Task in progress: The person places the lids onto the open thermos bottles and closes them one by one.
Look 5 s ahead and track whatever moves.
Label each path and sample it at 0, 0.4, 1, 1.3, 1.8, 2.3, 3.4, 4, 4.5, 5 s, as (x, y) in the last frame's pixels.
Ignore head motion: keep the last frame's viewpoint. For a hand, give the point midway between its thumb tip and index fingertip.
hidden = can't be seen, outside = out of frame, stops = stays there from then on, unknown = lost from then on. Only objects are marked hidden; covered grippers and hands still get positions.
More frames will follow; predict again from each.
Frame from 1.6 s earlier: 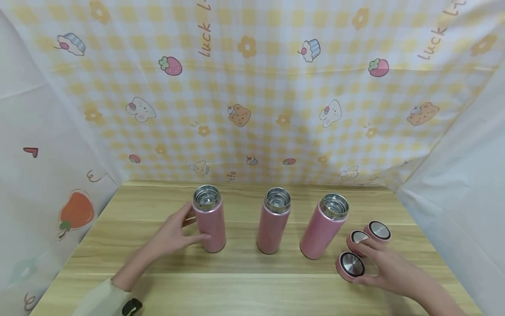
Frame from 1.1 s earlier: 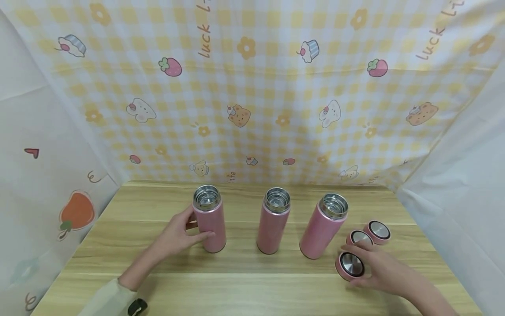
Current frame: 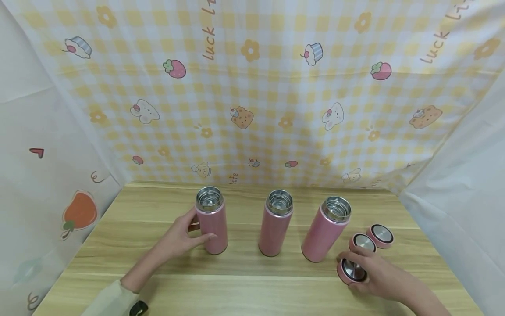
pink thermos lid with steel top: (352, 271) (348, 275) (340, 281) (331, 283) (318, 283) (300, 281) (272, 275) (254, 262) (243, 249) (233, 234)
right hand: (344, 276) (339, 280) (329, 284) (320, 287) (307, 286) (288, 286) (260, 280) (242, 269) (231, 255) (220, 236)

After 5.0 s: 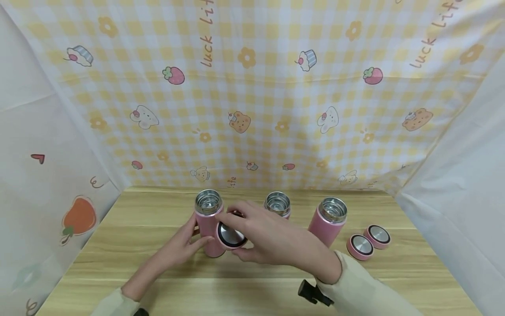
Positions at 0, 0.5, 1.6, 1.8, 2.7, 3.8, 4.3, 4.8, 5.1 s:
pink thermos lid with steel top: (232, 234) (223, 221) (212, 206) (212, 203) (207, 198) (205, 196) stops
right hand: (219, 237) (211, 226) (201, 209) (201, 206) (197, 204) stops

